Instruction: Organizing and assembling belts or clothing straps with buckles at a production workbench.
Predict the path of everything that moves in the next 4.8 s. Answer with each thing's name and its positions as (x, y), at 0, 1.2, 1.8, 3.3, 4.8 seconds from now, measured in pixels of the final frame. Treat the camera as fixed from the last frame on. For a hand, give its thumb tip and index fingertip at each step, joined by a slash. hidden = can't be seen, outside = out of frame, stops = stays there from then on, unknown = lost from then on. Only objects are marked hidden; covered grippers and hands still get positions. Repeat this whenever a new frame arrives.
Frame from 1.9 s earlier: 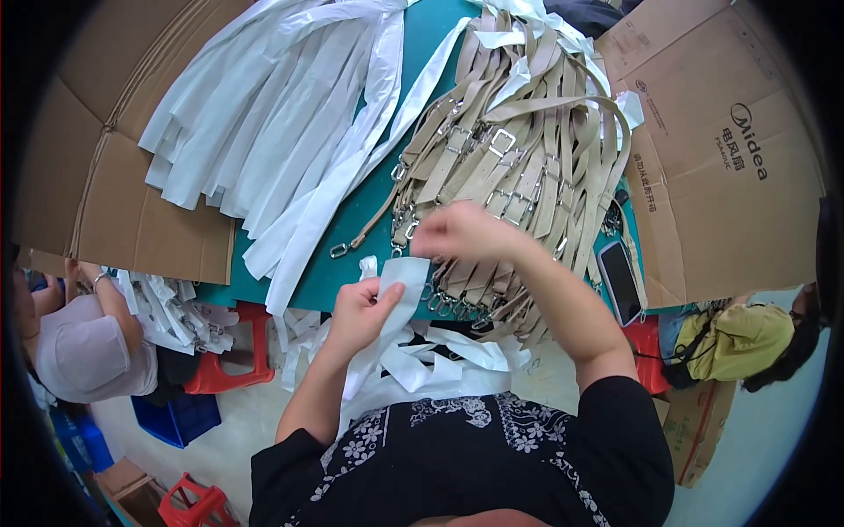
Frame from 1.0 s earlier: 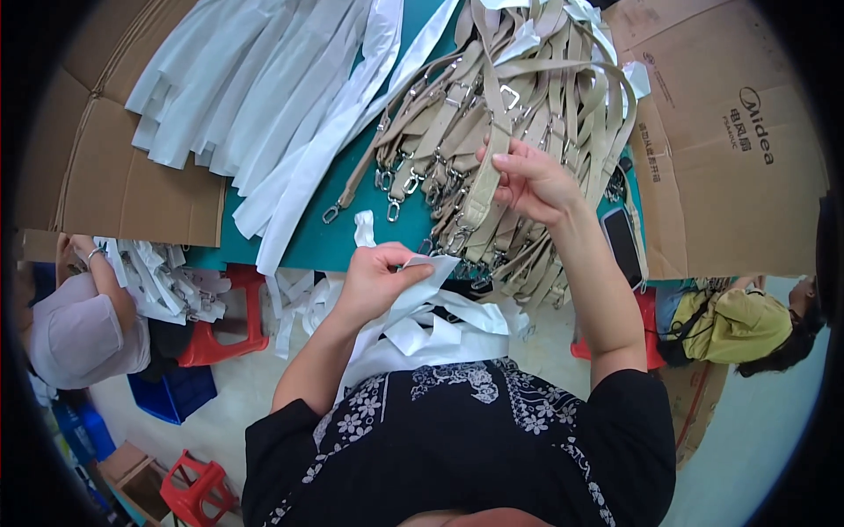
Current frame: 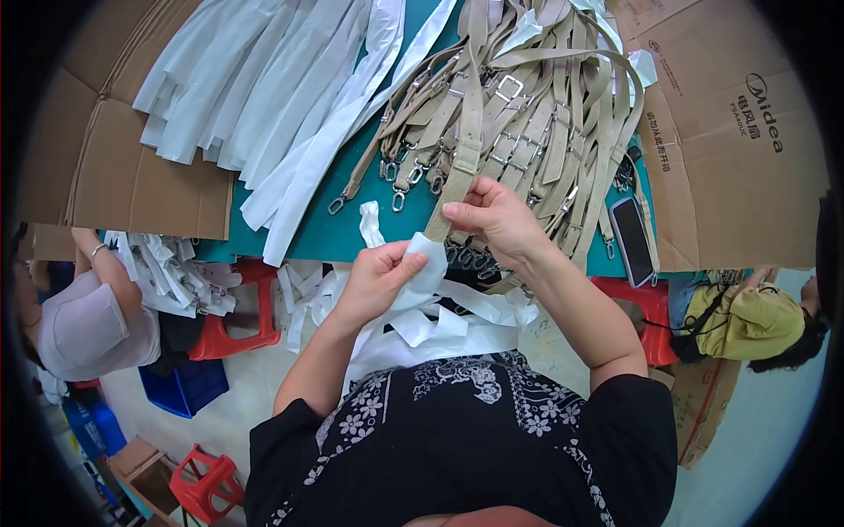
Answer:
beige strap with metal clasps: (471, 119) (410, 143) (403, 143) (393, 114) (361, 158)
long white sleeve: (418, 274) (410, 308) (404, 311) (393, 288) (329, 277)
left hand: (424, 258)/(432, 255) (411, 274)/(432, 269) (415, 286)/(434, 275) (381, 261)/(375, 262) (313, 255)/(313, 256)
right hand: (444, 210)/(441, 193) (404, 225)/(396, 198) (413, 235)/(409, 207) (413, 224)/(401, 185) (347, 212)/(329, 206)

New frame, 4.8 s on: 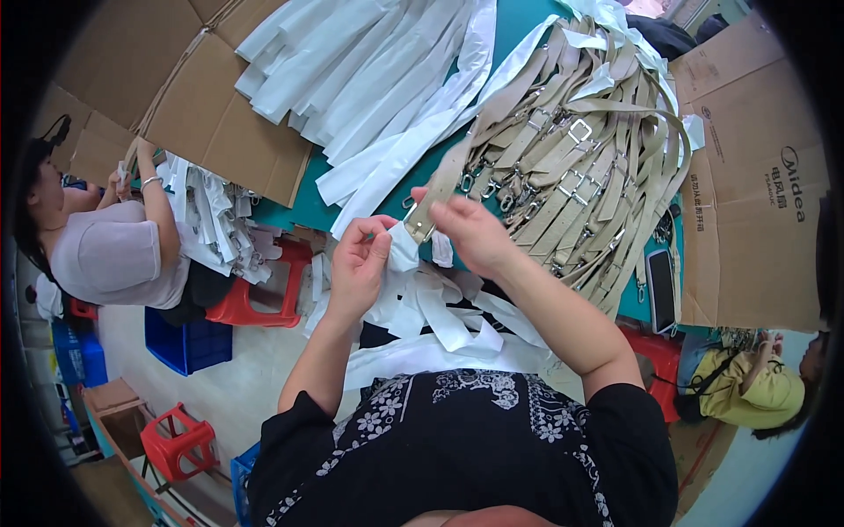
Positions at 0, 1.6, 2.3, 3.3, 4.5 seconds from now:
beige strap with metal clasps: (455, 161) (455, 180) (502, 197) (537, 189) (509, 305)
long white sleeve: (400, 261) (398, 284) (390, 276) (395, 265) (399, 301)
left hand: (391, 237)/(389, 238) (383, 266)/(378, 269) (393, 269)/(393, 258) (403, 271)/(387, 233) (392, 287)/(393, 293)
right hand: (434, 205)/(413, 197) (470, 177)/(426, 171) (484, 199)/(444, 187) (476, 205)/(445, 190) (428, 330)/(420, 314)

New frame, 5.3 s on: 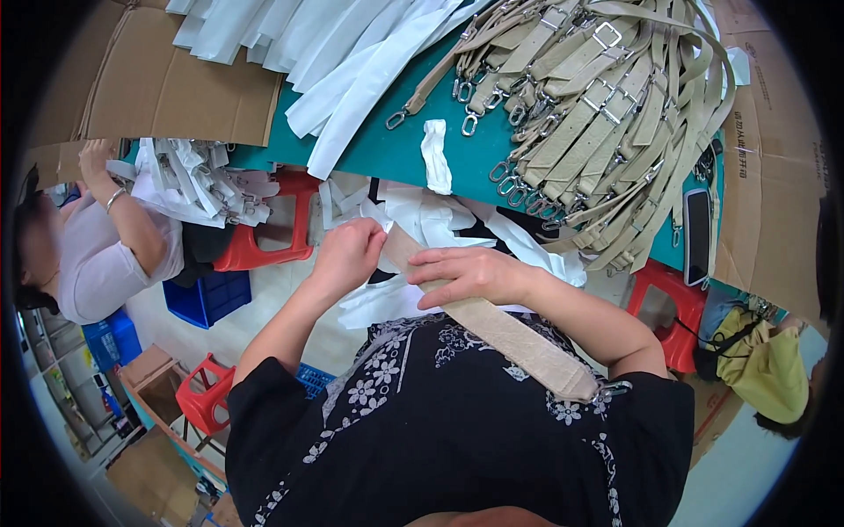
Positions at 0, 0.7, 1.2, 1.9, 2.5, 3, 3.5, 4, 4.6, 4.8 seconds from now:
beige strap with metal clasps: (501, 329) (507, 338) (510, 318) (469, 276) (371, 202) (378, 183) hidden hidden hidden hidden
long white sleeve: (386, 244) (383, 234) (388, 241) (389, 237) (360, 235) (375, 220) (527, 335) (461, 319) stops
small crumpled white scrap: (435, 155) (435, 155) (435, 155) (435, 155) (435, 155) (435, 155) (435, 155) (435, 155) (424, 131) (424, 130)
left hand: (383, 235)/(375, 237) (388, 241)/(379, 239) (381, 231)/(372, 231) (380, 228)/(370, 228) (346, 210)/(341, 211) (359, 245)/(359, 196) (379, 337)/(378, 313) (397, 151)/(384, 133) (423, 123)/(399, 125) (455, 211)/(447, 211)
right hand: (449, 301)/(426, 307) (451, 315)/(435, 319) (464, 293)/(443, 294) (388, 235)/(379, 207) (372, 222)/(374, 208) (372, 198)/(383, 189) (687, 322)/(681, 313) (618, 285)/(616, 282) (526, 283)/(529, 276) (504, 263)/(511, 265)

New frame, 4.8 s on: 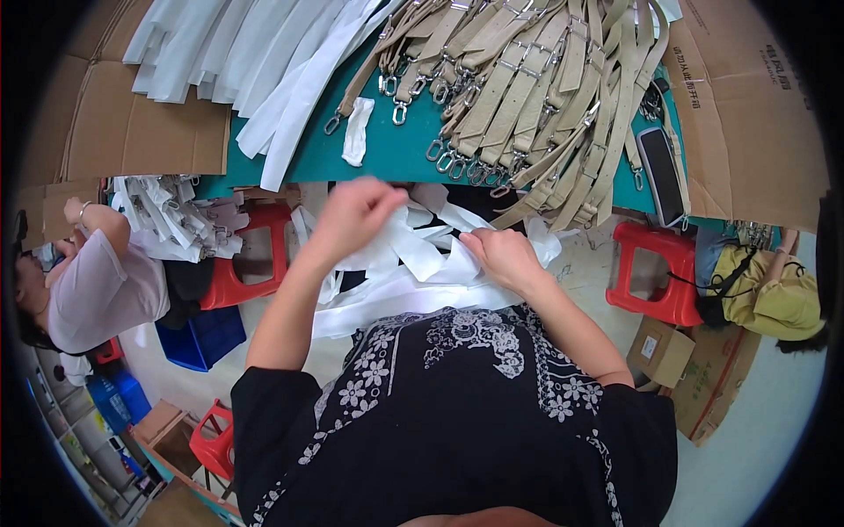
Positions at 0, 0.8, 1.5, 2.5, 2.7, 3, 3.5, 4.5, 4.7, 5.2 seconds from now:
beige strap with metal clasps: hidden hidden (462, 12) outside outside (461, 29) (515, 24) (469, 25) (461, 26) (455, 44)
long white sleeve: (442, 257) (449, 261) (365, 272) (404, 195) (377, 191) (385, 194) (376, 207) (379, 205) (384, 199) (357, 208)
left hand: (399, 198)/(394, 202) (395, 241)/(379, 261) (229, 298)/(217, 305) (410, 166)/(414, 166) (377, 164)/(386, 163) (387, 174)/(389, 171) (386, 206)/(376, 190) (387, 191)/(385, 178) (384, 174)/(391, 161) (354, 181)/(360, 178)
right hand: (464, 243)/(474, 246) (519, 279)/(514, 259) (461, 228)/(465, 217) (425, 7)/(446, 19) outside (459, 67)/(439, 59) (508, 55)/(487, 20) (446, 79)/(439, 47) (424, 102)/(423, 74) (448, 68)/(414, 73)

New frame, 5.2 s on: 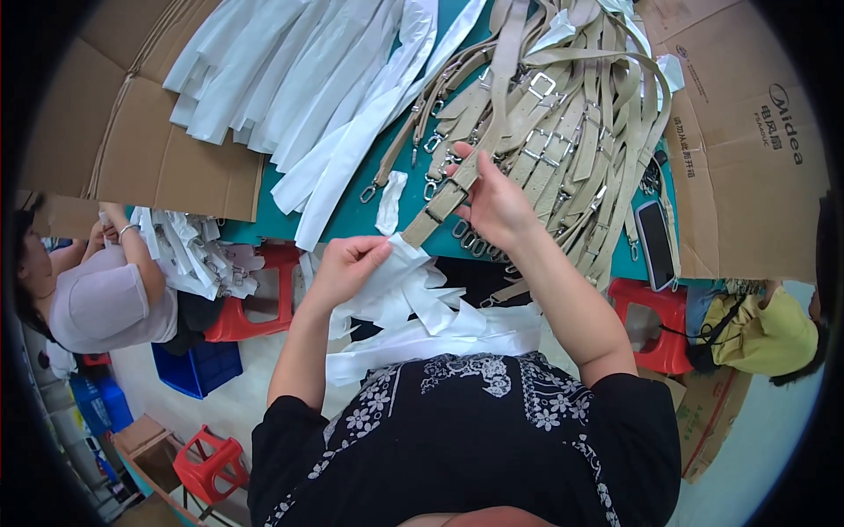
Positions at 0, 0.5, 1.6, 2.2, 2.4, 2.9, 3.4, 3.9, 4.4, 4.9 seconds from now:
beige strap with metal clasps: (491, 132) (443, 153) (410, 174) (422, 185) (426, 191) (392, 202) (392, 210) (350, 293) (363, 261) hidden
long white sleeve: (389, 274) (369, 280) (344, 291) (355, 288) (351, 293) (325, 289) (338, 285) (328, 288) (340, 294) (403, 288)
left hand: (389, 250)/(393, 245) (376, 244)/(387, 238) (336, 258)/(347, 253) (345, 262)/(351, 244) (355, 270)/(362, 263) (314, 258)/(315, 253) (330, 261)/(331, 257) (323, 261)/(322, 255) (334, 258)/(336, 253) (349, 300)/(365, 275)
right hand: (483, 155)/(451, 154) (386, 248)/(378, 226) (374, 261)/(361, 238) (383, 246)/(375, 237) (399, 238)/(389, 231) (371, 227)/(375, 208) (423, 162)/(384, 161) (338, 280)/(324, 233) (351, 264)/(344, 241) (472, 220)/(435, 222)

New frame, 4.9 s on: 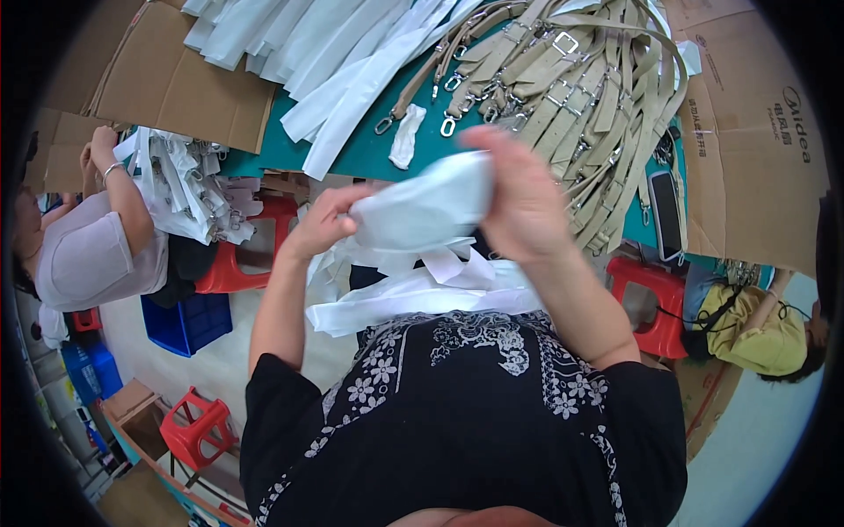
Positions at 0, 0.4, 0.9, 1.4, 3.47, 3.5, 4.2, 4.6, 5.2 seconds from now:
long white sleeve: (425, 204) (505, 308) (456, 282) stops
beige strap with metal clasps: (433, 66) (433, 66) (433, 66) (433, 66) (433, 66) (433, 69) (571, 74) (580, 77) (567, 80)
long white sleeve: hidden hidden hidden (462, 258) (432, 183) (430, 185) (421, 200) (435, 206) (430, 216)
left hand: (359, 227)/(375, 208) (366, 310)/(361, 311) (344, 241)/(337, 245) (429, 266)/(444, 245) (423, 178)/(429, 184) (419, 175)/(427, 182) (428, 183)/(431, 174) (430, 182)/(432, 188) (444, 197)/(442, 187)
right hand: (503, 138)/(464, 138) (666, 293)/(659, 284) (573, 289)/(579, 289) (491, 281)/(477, 259) (430, 99)/(423, 88) (424, 84)/(420, 74) (543, 137)/(534, 123) (542, 150)/(538, 135) (535, 168)/(531, 152)

